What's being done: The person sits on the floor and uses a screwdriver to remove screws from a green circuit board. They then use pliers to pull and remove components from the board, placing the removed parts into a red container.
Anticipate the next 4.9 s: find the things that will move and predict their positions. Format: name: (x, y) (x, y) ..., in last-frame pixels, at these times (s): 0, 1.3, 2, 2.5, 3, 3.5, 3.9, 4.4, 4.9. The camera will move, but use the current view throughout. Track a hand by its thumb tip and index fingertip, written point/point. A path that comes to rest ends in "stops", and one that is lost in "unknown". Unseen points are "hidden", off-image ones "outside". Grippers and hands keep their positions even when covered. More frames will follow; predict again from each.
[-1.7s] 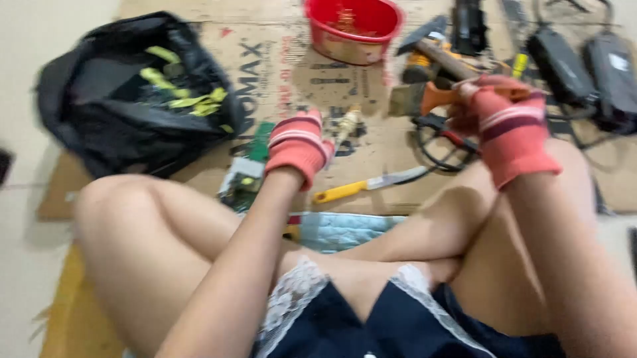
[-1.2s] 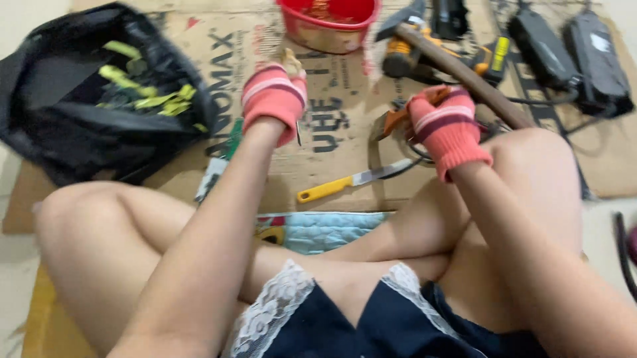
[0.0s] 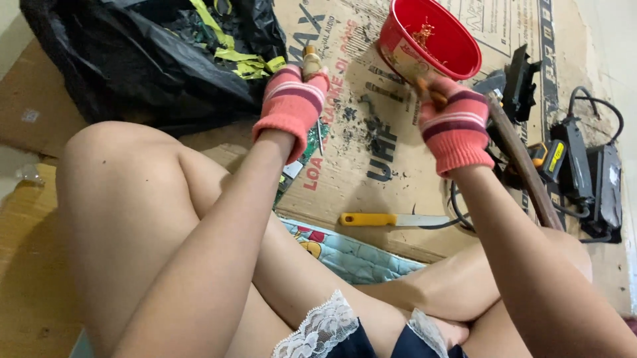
orange-handled paintbrush: (430, 93) (391, 21) (394, 39) (390, 19) (391, 39) (378, 41) (362, 40) (337, 67) (360, 69)
screwdriver with taped handle: (315, 87) (325, 89) (322, 88) (324, 89) (326, 89) (325, 93) (323, 93) (317, 92) (291, 75)
left hand: (327, 75)/(318, 86) (330, 77)/(325, 91) (326, 73)/(321, 92) (328, 78)/(322, 94) (330, 85)/(323, 96) (329, 83)/(320, 97) (324, 84)/(315, 88) (320, 73)/(317, 85) (296, 67)/(302, 87)
right hand: (415, 95)/(414, 89) (386, 33)/(380, 24) (405, 28)/(405, 18) (395, 11)/(410, 16) (397, 48)/(398, 31) (382, 47)/(380, 31) (377, 48)/(368, 30) (357, 72)/(350, 65) (374, 69)/(368, 59)

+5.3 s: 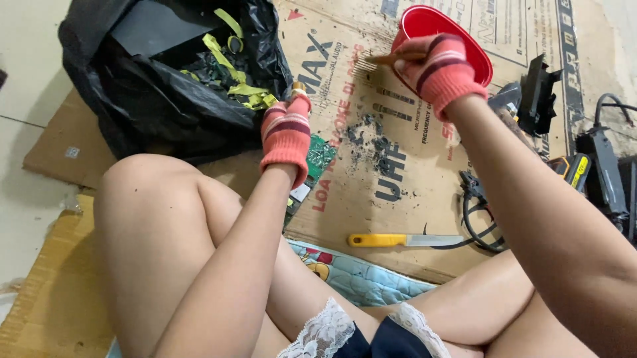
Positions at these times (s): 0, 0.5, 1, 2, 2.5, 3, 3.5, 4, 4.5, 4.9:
orange-handled paintbrush: (390, 59) (429, 96) (464, 166) (405, 159) (439, 203) (430, 129) (494, 139) (418, 130) (424, 102) (372, 115)
screwdriver with taped handle: (299, 102) (301, 125) (295, 142) (351, 191) (354, 193) (395, 195) (495, 220) (451, 244) stops
pile of dark plastic debris: (374, 149) (374, 149) (374, 149) (374, 149) (374, 149) (371, 132) (359, 130) (359, 130) (359, 130) (367, 144)
left hand: (300, 96)/(304, 113) (305, 103)/(299, 117) (297, 113)/(293, 125) (343, 153)/(323, 152) (347, 159)/(330, 157) (375, 176)/(358, 171) (458, 192)/(435, 188) (324, 176)/(305, 170) (327, 179)/(306, 167) (319, 182)/(298, 162)
right hand: (397, 65)/(392, 57) (430, 109)/(426, 89) (489, 164)/(486, 161) (433, 150)/(430, 159) (480, 209)/(466, 193) (468, 135)/(468, 125) (527, 149)/(529, 140) (427, 133)/(430, 136) (433, 107)/(432, 96) (391, 132)/(389, 113)

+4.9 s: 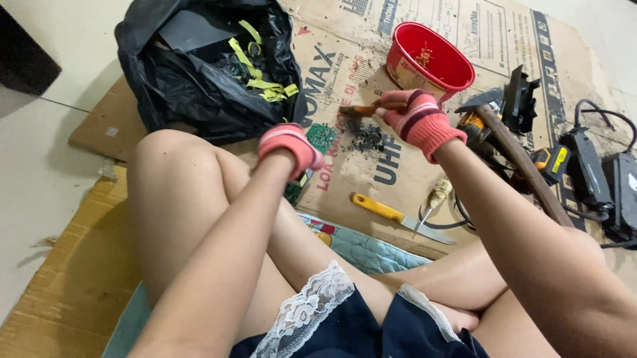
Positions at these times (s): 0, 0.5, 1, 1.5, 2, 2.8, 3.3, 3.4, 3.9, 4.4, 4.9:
orange-handled paintbrush: (368, 109) (346, 104) (373, 109) (379, 129) (386, 99) (435, 132) (437, 162) stops
green circuit board: (310, 157) (292, 135) (287, 122) (299, 130) (303, 151) (314, 161) (307, 162) stops
pile of dark plastic debris: (364, 135) (362, 137) (362, 137) (362, 138) (363, 139) (363, 139) (363, 139) (363, 139) (361, 127) (340, 97) (300, 90)
left hand: (320, 162)/(303, 149) (300, 105)/(291, 110) (309, 110)/(294, 104) (311, 115)/(303, 116) (313, 145)/(287, 141) (325, 149)/(304, 121) (346, 109)/(349, 99) (348, 111)/(351, 99) (340, 99)/(351, 92) (307, 65)/(329, 55) (225, 4)/(239, 13)
right hand: (383, 116)/(381, 101) (355, 98)/(351, 93) (383, 105)/(379, 95) (396, 130)/(390, 111) (401, 104)/(392, 94) (435, 142)/(436, 125) (403, 109)/(396, 107) (415, 113)/(400, 109) (393, 107)/(372, 101) (381, 70)/(357, 62) (293, 9)/(273, 7)

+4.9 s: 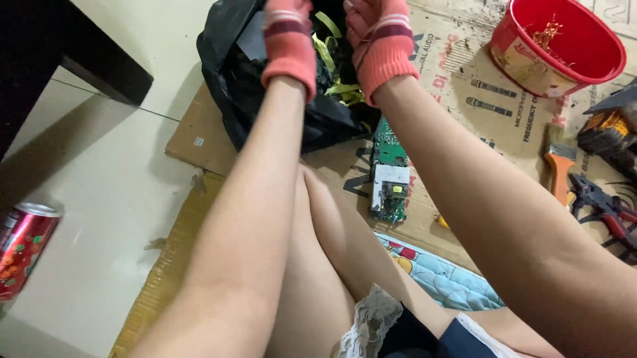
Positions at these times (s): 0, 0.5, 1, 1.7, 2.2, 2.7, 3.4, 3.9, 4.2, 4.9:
pile of dark plastic debris: (384, 83) (340, 77) (301, 71) stops
right hand: outside (437, 2)/(394, 6) (543, 72)/(480, 86) (529, 112)/(489, 124) (500, 142)/(482, 127) (483, 87)/(450, 78) (459, 15)/outside (494, 117)/(460, 132) (519, 131)/(487, 133) (479, 126)/(449, 108)

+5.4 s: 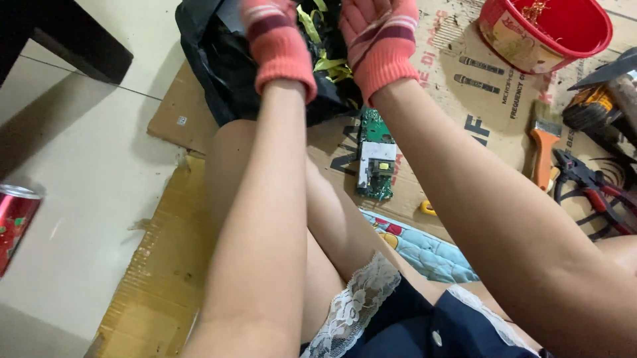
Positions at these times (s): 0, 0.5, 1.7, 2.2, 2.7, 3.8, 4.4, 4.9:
screwdriver with taped handle: (552, 179) (552, 179) (552, 179) (552, 179) (552, 179) (552, 179) (529, 192) (531, 188)
green circuit board: (377, 152) (377, 152) (377, 152) (377, 152) (377, 152) (401, 152) (418, 153) (411, 161)
yellow-handled knife: (428, 208) (428, 208) (477, 226) (464, 217) stops
left hand: (312, 9)/(324, 2) (338, 28)/(354, 47) (422, 94)/(425, 104) outside (312, 21)/(326, 9) (411, 163)/(412, 159) (421, 173)/(421, 134) (435, 175)/(425, 139)
right hand: outside (513, 74)/(464, 78) (479, 133)/(448, 118) outside (411, 70)/(402, 64) (534, 220)/(514, 207) (555, 183)/(543, 180) (566, 161)/(549, 165)

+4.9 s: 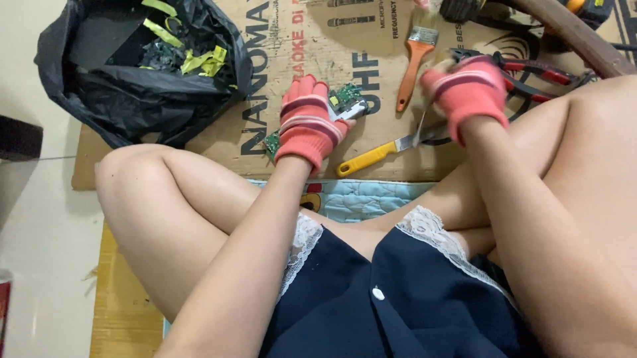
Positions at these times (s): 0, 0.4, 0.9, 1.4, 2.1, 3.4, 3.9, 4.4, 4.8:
screwdriver with taped handle: (428, 99) (430, 128) (365, 160) (399, 162) (391, 145) (359, 119) (355, 123) (360, 125) (380, 130)
green circuit board: (317, 119) (316, 144) (313, 154) (318, 156) (322, 161) (328, 164) (326, 162) (329, 165) (334, 165)
left hand: (347, 123)/(323, 92) (353, 145)/(323, 111) (353, 155)/(321, 123) (357, 163)/(319, 121) (361, 167)/(320, 132) (361, 166)/(325, 132) (357, 169)/(325, 131) (364, 169)/(330, 133) (368, 168)/(332, 132)
right hand: (448, 57)/(436, 69) (433, 125)/(439, 120) (358, 176)/(367, 147) (395, 176)/(392, 157) (390, 161)/(385, 146) (361, 118)/(362, 119) (358, 116)/(359, 119) (366, 125)/(357, 121) (388, 141)/(377, 126)

